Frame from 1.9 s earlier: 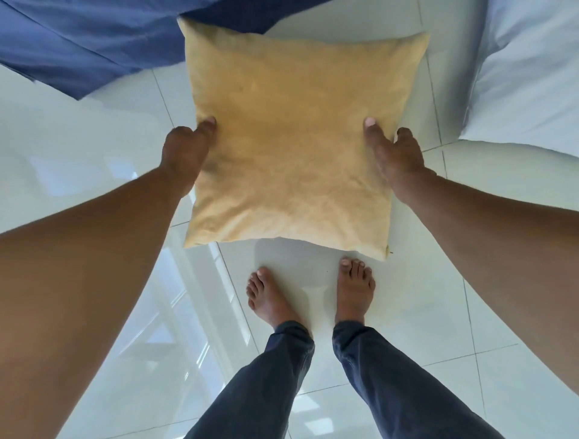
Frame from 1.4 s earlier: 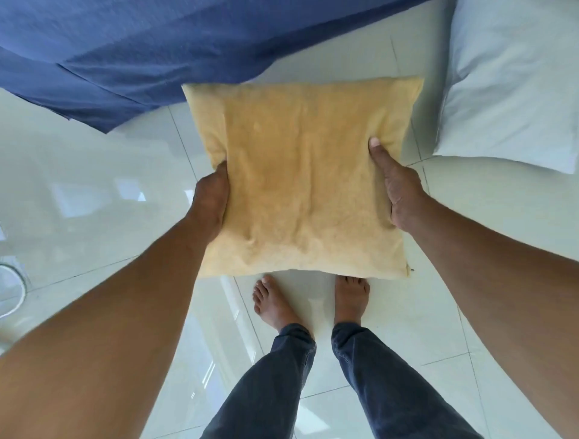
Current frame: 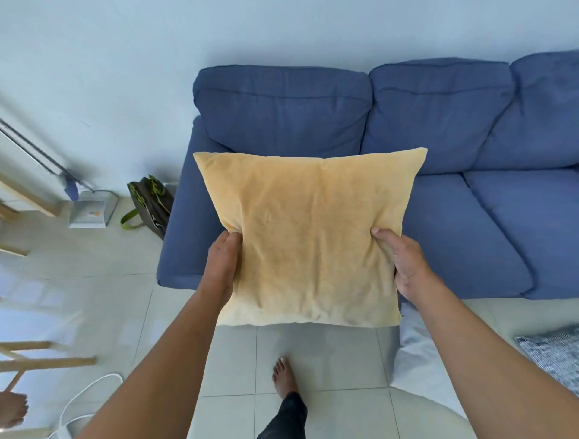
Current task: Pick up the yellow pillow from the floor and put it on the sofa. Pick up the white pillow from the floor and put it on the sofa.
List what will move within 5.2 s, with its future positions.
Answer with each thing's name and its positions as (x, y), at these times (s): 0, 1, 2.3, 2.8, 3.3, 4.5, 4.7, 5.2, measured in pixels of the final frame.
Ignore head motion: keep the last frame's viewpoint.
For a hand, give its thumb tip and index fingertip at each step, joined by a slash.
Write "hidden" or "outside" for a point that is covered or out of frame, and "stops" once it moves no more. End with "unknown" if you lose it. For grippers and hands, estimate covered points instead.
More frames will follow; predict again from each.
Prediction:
yellow pillow: (312, 238) (303, 158) (299, 168) (299, 167) (299, 166) (297, 179) stops
left hand: (240, 235)/(251, 236) (272, 149)/(264, 141) (248, 137)/(248, 135) (246, 122)/(246, 123) (252, 135)/(252, 140) (503, 286)/(492, 269) (520, 310)/(509, 294) (477, 323)/(466, 314)
right hand: (369, 232)/(366, 231) (342, 155)/(347, 146) (344, 131)/(346, 132) (348, 119)/(347, 116) (353, 123)/(352, 129) (560, 349)/outside outside (507, 379)/(515, 396)

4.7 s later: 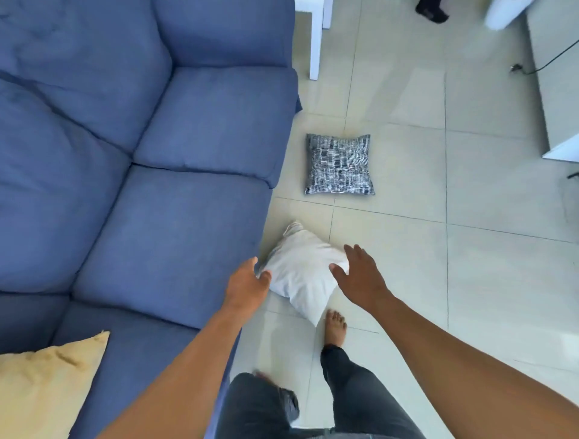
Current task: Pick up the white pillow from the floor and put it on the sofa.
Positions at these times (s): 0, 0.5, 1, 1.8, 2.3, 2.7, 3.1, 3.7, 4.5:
white pillow: (303, 270) (303, 270) (305, 266) (321, 231) (306, 216) (241, 200) (154, 197) (99, 213) (107, 221)
left hand: (267, 269)/(253, 258) (281, 247)/(273, 246) (288, 248)/(279, 253) (285, 209)/(284, 212) (249, 198)/(254, 210) (162, 223)/(168, 222) (67, 234)/(69, 231) (37, 244)/(23, 240) outside
right hand: (334, 263)/(349, 245) (328, 250)/(340, 245) (326, 261)/(337, 273) (358, 206)/(363, 217) (353, 172)/(359, 180) (264, 147)/(269, 147) (141, 139)/(145, 133) (62, 155)/(64, 150) (40, 132)/(42, 132)

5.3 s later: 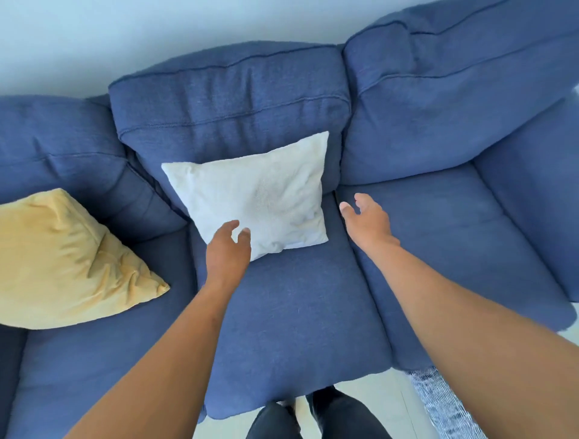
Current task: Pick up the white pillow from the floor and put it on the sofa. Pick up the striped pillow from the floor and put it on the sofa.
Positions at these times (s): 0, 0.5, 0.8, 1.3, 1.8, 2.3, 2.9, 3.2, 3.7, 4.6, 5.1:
black-and-white striped pillow: (445, 406) (445, 406) (445, 406) (445, 406) (445, 406) (461, 392) (515, 423) outside outside (494, 180) (446, 161)
left hand: (244, 228)/(237, 221) (380, 322)/(366, 293) (505, 413)/(485, 370) outside (518, 396)/(500, 376) (477, 362)/(459, 354) (548, 398)/(531, 392) outside outside (475, 179)/(460, 171) (437, 157)/(427, 155)
right hand: (345, 202)/(357, 195) (456, 350)/(488, 339) outside outside outside (509, 422)/(501, 432) outside outside outside (573, 172)/(578, 163) (502, 151)/(504, 144)

